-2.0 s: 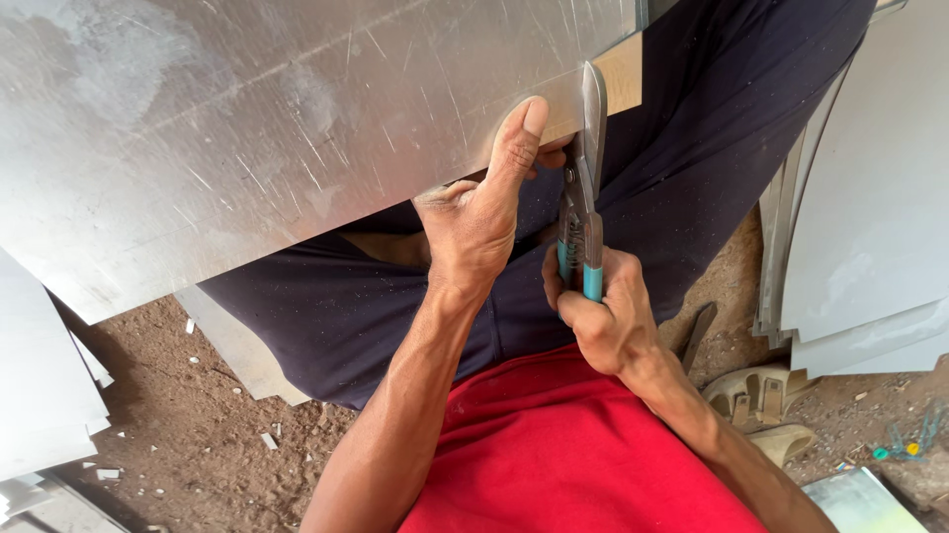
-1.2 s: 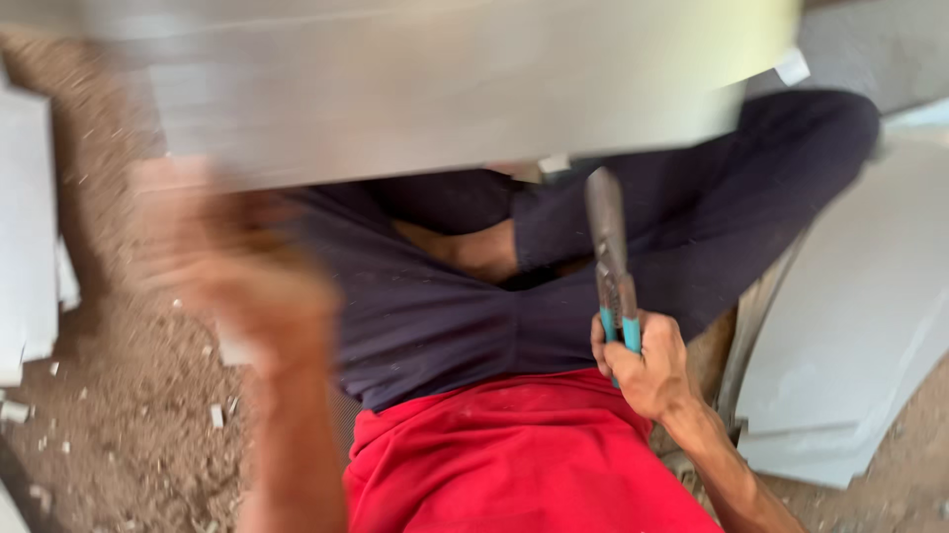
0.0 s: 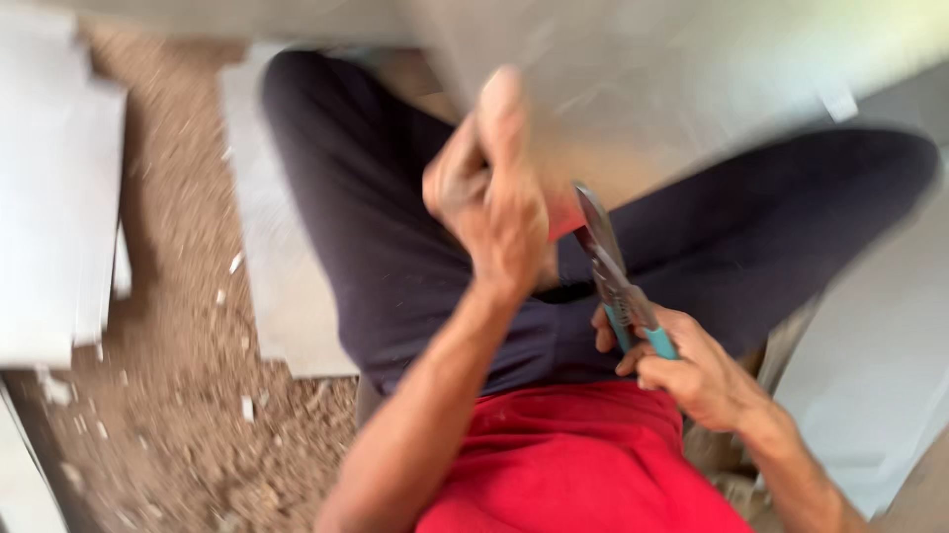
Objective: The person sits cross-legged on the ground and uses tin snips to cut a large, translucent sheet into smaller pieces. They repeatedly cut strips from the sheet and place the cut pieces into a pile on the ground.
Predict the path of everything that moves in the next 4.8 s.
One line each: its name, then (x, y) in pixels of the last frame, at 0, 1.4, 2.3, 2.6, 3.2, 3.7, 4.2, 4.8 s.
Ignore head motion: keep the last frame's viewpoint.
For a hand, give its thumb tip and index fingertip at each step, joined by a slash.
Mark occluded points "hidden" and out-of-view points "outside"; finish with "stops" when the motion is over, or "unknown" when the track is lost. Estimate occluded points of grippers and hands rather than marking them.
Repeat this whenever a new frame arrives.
tin snips with teal handles: (615, 281) (695, 285) (393, 333) (505, 289) (562, 269) (535, 244) (544, 240) (633, 275)
large metal sheet: (652, 74) (449, 19) outside (46, 174) stops
large metal sheet: hidden hidden outside outside outside (583, 48) (589, 68) (383, 88)
left hand: (505, 83)/(519, 140) (705, 162)/(676, 142) outside outside (413, 148)/(426, 144) (440, 179)/(453, 166) (452, 153)/(460, 164) (594, 164)/(588, 175)
right hand: (638, 366)/(599, 324) (672, 346)/(657, 336) (455, 398)/(435, 390) (531, 368)/(512, 356) (580, 343)/(553, 320) (547, 346)/(510, 282) (557, 323)/(543, 317) (617, 362)/(587, 308)

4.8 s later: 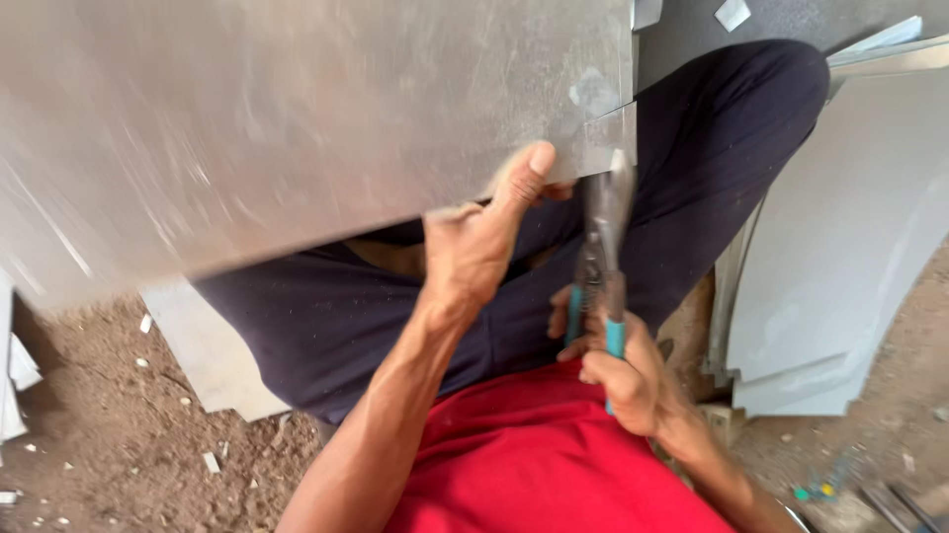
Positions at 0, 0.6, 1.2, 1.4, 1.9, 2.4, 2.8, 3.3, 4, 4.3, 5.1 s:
tin snips with teal handles: (602, 266) (606, 245) (665, 286) (614, 266) (506, 237) (512, 243) (627, 279) (631, 248) (606, 261) (612, 278) (484, 230)
large metal sheet: (304, 118) (355, 127) (315, 91) (427, 88) (556, 60) (541, 82) (381, 86) (390, 98) (328, 76) (287, 69) (495, 48)
left hand: (534, 164)/(534, 175) (582, 179)/(579, 157) (379, 138)/(394, 136) (329, 169)/(368, 173) (408, 196)/(417, 180) (377, 121)/(391, 144) (509, 159)/(525, 191) (609, 163)/(613, 154) (552, 128)/(521, 108) outside/(1, 154) (372, 197)/(382, 179)
right hand: (593, 359)/(561, 305) (590, 344)/(571, 304) (628, 347)/(614, 338) (609, 341)/(591, 336) (525, 346)/(486, 289) (525, 327)/(522, 324) (612, 364)/(583, 317) (602, 348)/(582, 289) (610, 336)/(604, 331) (598, 348)/(581, 339) (515, 328)/(484, 293)

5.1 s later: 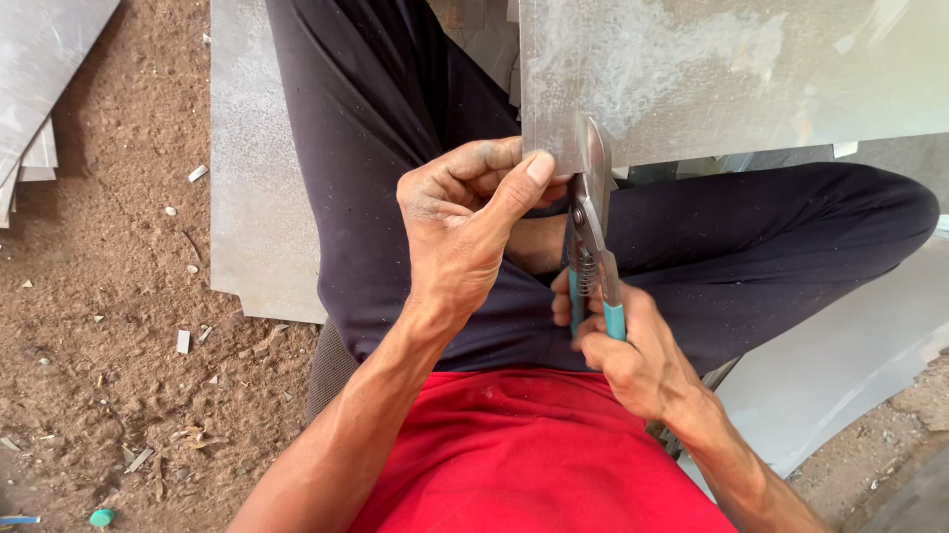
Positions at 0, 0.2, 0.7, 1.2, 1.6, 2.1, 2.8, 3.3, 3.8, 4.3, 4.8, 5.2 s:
tin snips with teal handles: (592, 237) (598, 237) (677, 284) (676, 256) (666, 272) (647, 289) (605, 223) (613, 244) (694, 256) (704, 250) (696, 294) (668, 239)
large metal sheet: (734, 74) (738, 89) (470, 21) (429, 61) (431, 43) (463, 52) (749, 78) (740, 95) (469, 43) (471, 54) outside outside
left hand: (533, 171)/(539, 156) (555, 135)/(552, 146) (617, 121)/(591, 163) (684, 177)/(681, 167) (698, 159)/(667, 145) (374, 101)/(392, 74) (555, 152)/(559, 138) outside/(583, 56) (741, 162)/(732, 158) (741, 174)/(733, 164) (740, 176)/(709, 145) (360, 68)/(298, 1)
right hand: (597, 341)/(565, 297) (593, 326)/(581, 319) (654, 364)/(623, 310) (647, 347)/(626, 309) (668, 342)/(659, 332) (631, 354)/(615, 349) (604, 329)/(575, 285) (624, 332)/(615, 328) (654, 339)/(632, 283) (662, 323)/(642, 315) (666, 348)/(648, 335) (649, 335)/(613, 305)

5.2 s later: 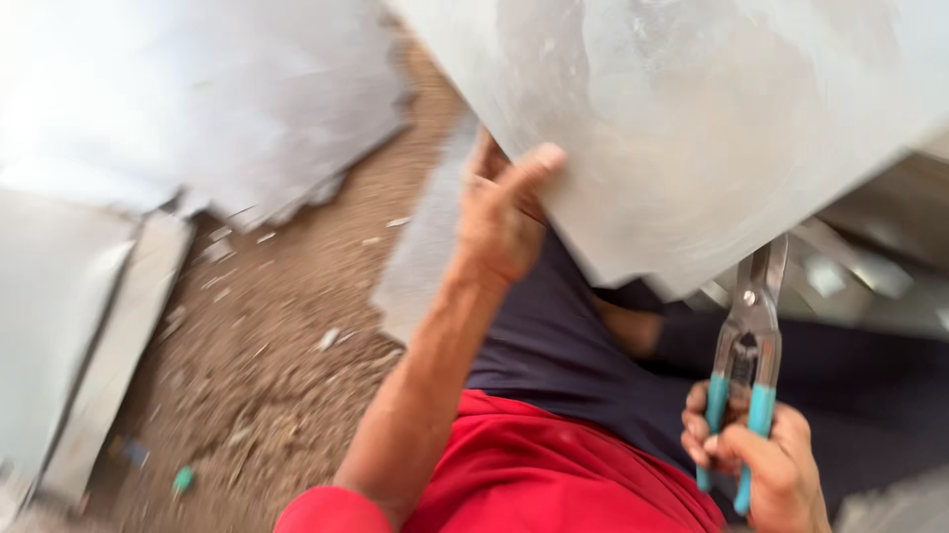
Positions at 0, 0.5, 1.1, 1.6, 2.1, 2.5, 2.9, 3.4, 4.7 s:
tin snips with teal handles: (747, 348) (568, 329) (676, 380) (677, 339) (662, 277) (669, 290) (753, 377) (750, 358) (680, 347)
large metal sheet: (682, 118) (265, 92) (372, 89) stops
large metal sheet: hidden (768, 44) (884, 77) (846, 130) (787, 143) (793, 155) (668, 125) (627, 158) (821, 198)
left hand: (547, 152)/(522, 115) (133, 155)/(62, 127) (645, 118)/(644, 105) (633, 182)/(638, 184) (632, 182)/(636, 182) (660, 150)/(651, 164) (716, 210)/(688, 245) (763, 283)/(763, 276) (637, 224)/(640, 220)
right hand: (714, 432)/(684, 398) (576, 407)/(557, 389) (667, 449)/(656, 425) (666, 424)/(639, 373) (637, 363)/(622, 314) (644, 355)/(637, 354) (710, 438)/(689, 391) (698, 424)/(689, 376) (664, 427)/(639, 380)

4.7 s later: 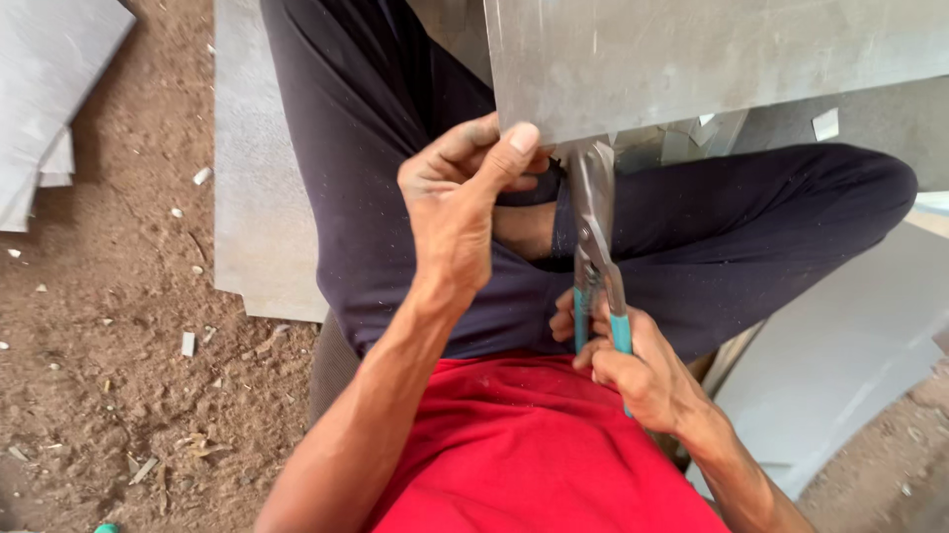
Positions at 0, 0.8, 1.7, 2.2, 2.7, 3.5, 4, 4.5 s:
tin snips with teal handles: (596, 264) (587, 221) (678, 253) (674, 253) (669, 273) (566, 202) (579, 210) (650, 254)
large metal sheet: (712, 59) (705, 65) (503, 68) (503, 57) (471, 11) (683, 33) (713, 53) (460, 29)
left hand: (515, 151)/(517, 140) (551, 58)/(542, 94) (694, 175)/(687, 159) (678, 157)/(661, 159) (301, 82)/(295, 34) (515, 117)/(516, 109) outside/(533, 53) (638, 128)/(636, 126)
right hand: (604, 356)/(565, 309) (589, 307)/(582, 304) (639, 340)/(624, 285) (668, 317)/(656, 310) (645, 335)/(632, 328) (567, 311)/(533, 260) (576, 301)/(573, 305) (626, 328)/(599, 276)

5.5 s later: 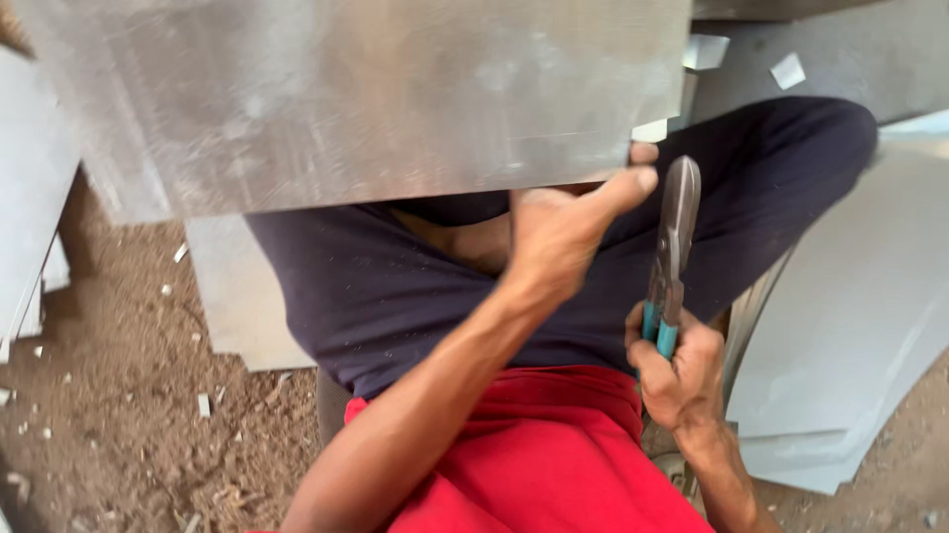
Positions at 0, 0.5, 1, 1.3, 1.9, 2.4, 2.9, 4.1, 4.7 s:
tin snips with teal handles: (670, 266) (559, 259) (525, 217) (537, 216) (637, 250) (637, 218) (638, 253) (409, 271) (600, 218)
large metal sheet: (363, 96) (495, 75) (464, 61) (454, 64) (389, 39) (460, 49) (421, 26) outside outside
left hand: (622, 177)/(599, 163) (408, 169)/(417, 151) (429, 169)/(435, 157) (428, 165)/(435, 156) (566, 118)/(561, 140) (628, 129)/(626, 119) (613, 119)/(595, 111) outside (326, 72)/(329, 56)
right hand: (637, 331)/(627, 324) (582, 345)/(554, 314) (544, 319)/(510, 271) (554, 302)/(544, 300) (618, 333)/(591, 280) (606, 309)/(588, 271) (651, 324)/(642, 319) (458, 343)/(436, 331) (590, 308)/(568, 293)

